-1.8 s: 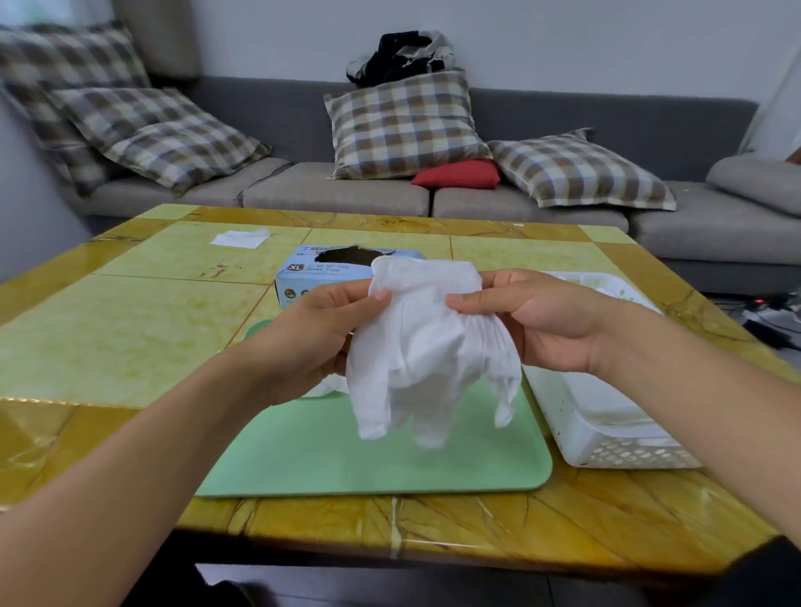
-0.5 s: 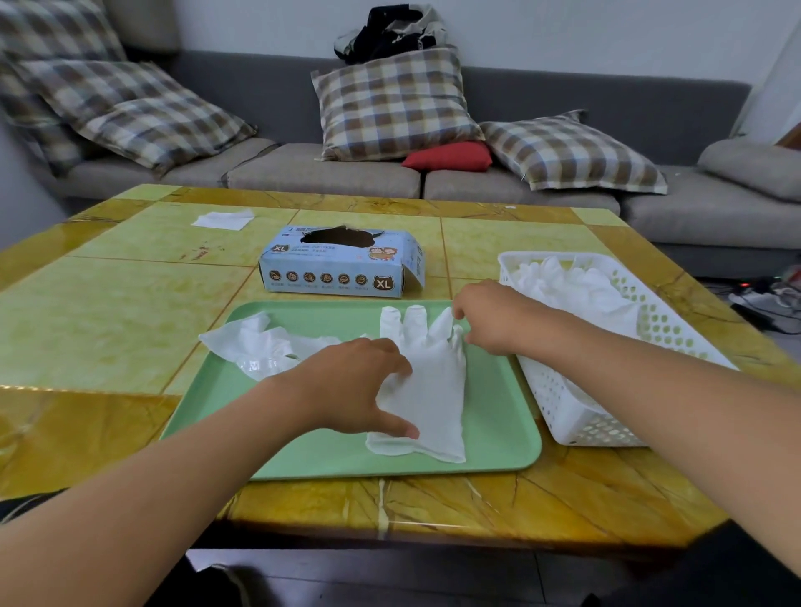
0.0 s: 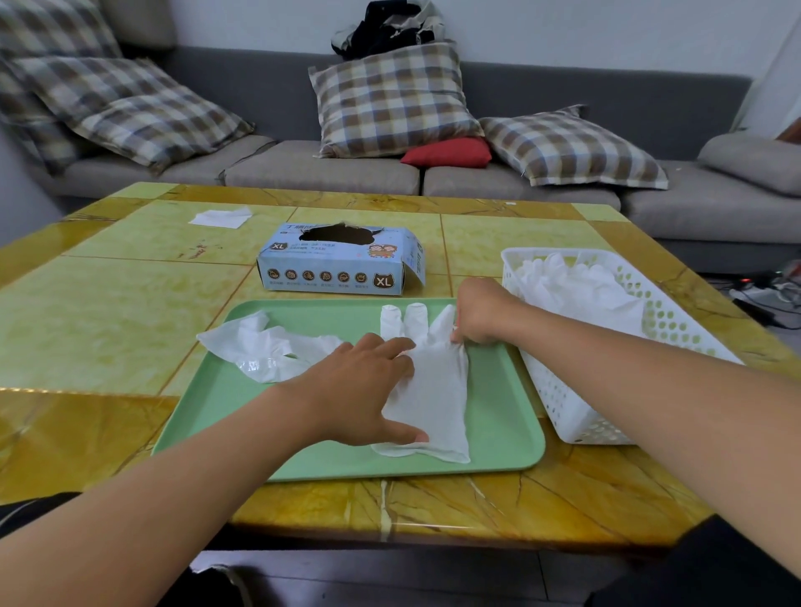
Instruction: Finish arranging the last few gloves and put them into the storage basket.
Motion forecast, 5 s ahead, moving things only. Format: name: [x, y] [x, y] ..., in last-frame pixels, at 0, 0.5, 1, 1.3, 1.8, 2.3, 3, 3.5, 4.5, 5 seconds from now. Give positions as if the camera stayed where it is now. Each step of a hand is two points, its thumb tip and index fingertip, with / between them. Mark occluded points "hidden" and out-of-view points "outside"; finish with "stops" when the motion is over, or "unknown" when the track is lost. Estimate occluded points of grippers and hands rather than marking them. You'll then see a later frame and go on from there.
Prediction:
white disposable glove: [428, 382] [420, 380] [431, 383] [432, 384] [427, 408] stops
white disposable glove: [263, 348] [263, 348] [263, 348] [263, 348] [263, 348] [320, 309] [397, 336] [388, 303] [422, 290] [419, 273]
left hand: [428, 437]/[413, 369] [429, 436]/[407, 381] [429, 438]/[411, 374] [430, 440]/[411, 371] [313, 340]/[316, 285] [316, 260]/[341, 288] [393, 321]/[409, 334] [320, 235]/[429, 270] [435, 229]/[417, 239] [429, 210]/[421, 192]
right hand: [448, 338]/[466, 329] [459, 318]/[455, 309] [454, 321]/[460, 311] [472, 328]/[468, 323] [419, 413]/[391, 344] [381, 350]/[374, 304] [441, 264]/[445, 261] [366, 332]/[359, 287] [440, 277]/[427, 255] [457, 203]/[440, 201]

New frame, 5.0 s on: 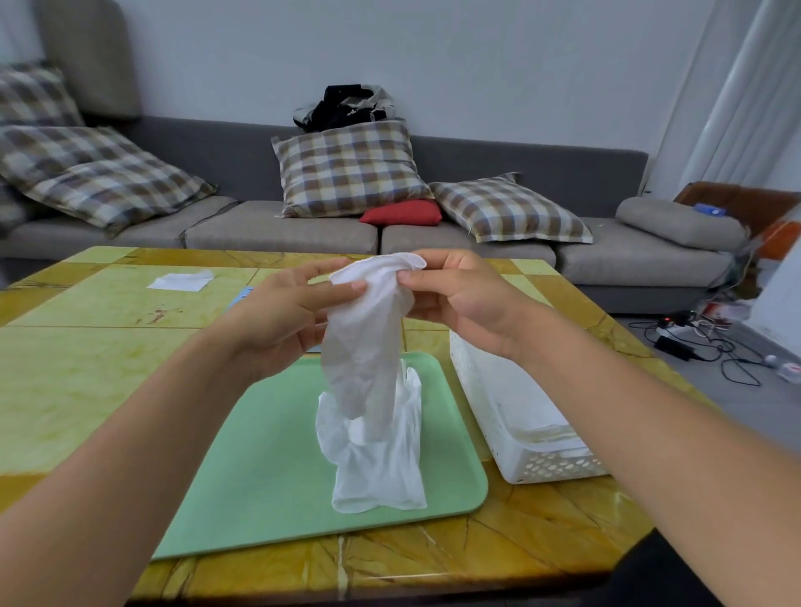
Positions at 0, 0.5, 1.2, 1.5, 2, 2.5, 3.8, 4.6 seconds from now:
white disposable glove: [365, 340] [379, 343] [357, 408] [359, 331] [359, 397] [366, 424] [337, 433] [357, 442]
left hand: [371, 289]/[367, 270] [364, 281]/[365, 281] [359, 347]/[359, 351] [362, 258]/[355, 256] [348, 454]/[345, 440] [357, 488]/[366, 471] [319, 406]/[322, 392] [355, 406]/[343, 366]
right hand: [396, 280]/[382, 278] [381, 306]/[367, 301] [390, 344]/[377, 343] [404, 257]/[398, 248] [404, 423]/[396, 432] [399, 489]/[394, 472] [356, 485]/[354, 482] [370, 419]/[373, 382]

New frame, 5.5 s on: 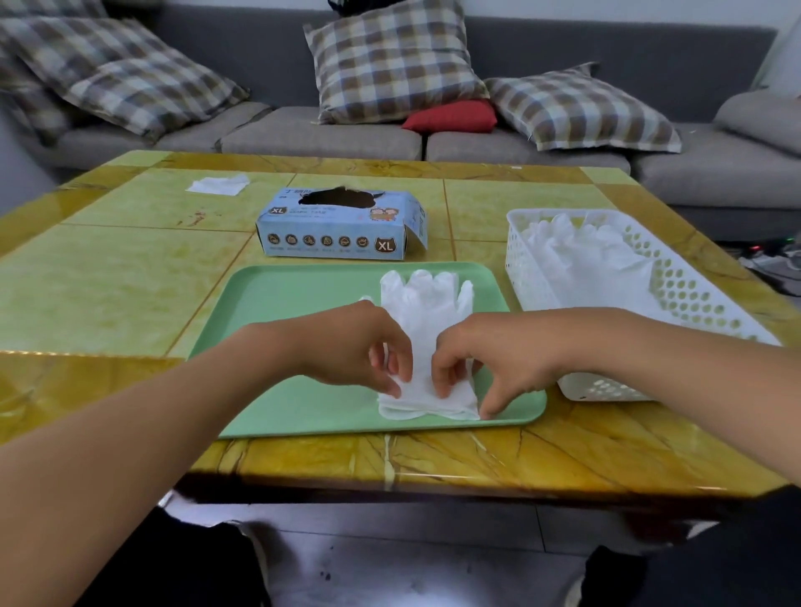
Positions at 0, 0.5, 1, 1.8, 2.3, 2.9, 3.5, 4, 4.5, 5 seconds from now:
white disposable glove: [430, 352] [432, 317] [411, 286] [578, 167] [628, 208] [659, 225] [619, 253] hidden hidden hidden
white disposable glove: [424, 338] [426, 307] [407, 272] [554, 154] [600, 190] [638, 213] [608, 246] [630, 300] [588, 321] [571, 288]
left hand: [401, 391]/[408, 379] [429, 316]/[417, 310] [395, 209]/[410, 215] [583, 58]/[547, 98] [587, 68]/[609, 69] [623, 124]/[624, 137] [589, 295]/[598, 290] [612, 259]/[585, 264] [584, 301]/[571, 258] [573, 315]/[536, 271]
right hand: [472, 415]/[436, 390] [444, 315]/[438, 316] [422, 230]/[410, 231] [580, 53]/[549, 71] [654, 63]/[606, 78] [663, 127]/[631, 139] [627, 298]/[620, 295] [636, 270]/[621, 254] [588, 348]/[551, 250] [563, 322]/[553, 238]

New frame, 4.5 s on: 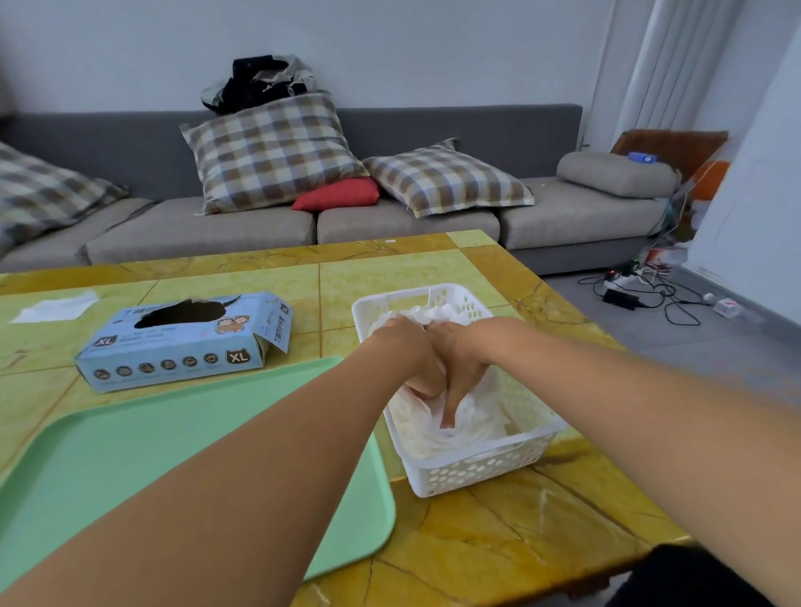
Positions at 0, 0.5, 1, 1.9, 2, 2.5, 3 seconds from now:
white disposable glove: [441, 403] [425, 369] [423, 358] [426, 376] [426, 374] [426, 367] [426, 379]
left hand: [432, 385]/[422, 339] [427, 399]/[398, 354] [415, 400]/[397, 365] [436, 438]/[398, 367] [431, 435]/[400, 358] [437, 427]/[402, 356] [409, 407]/[410, 365]
right hand: [441, 435]/[406, 331] [424, 405]/[408, 317] [422, 399]/[404, 303] [437, 418]/[397, 334] [444, 417]/[406, 321] [445, 407]/[408, 329] [446, 426]/[402, 326]

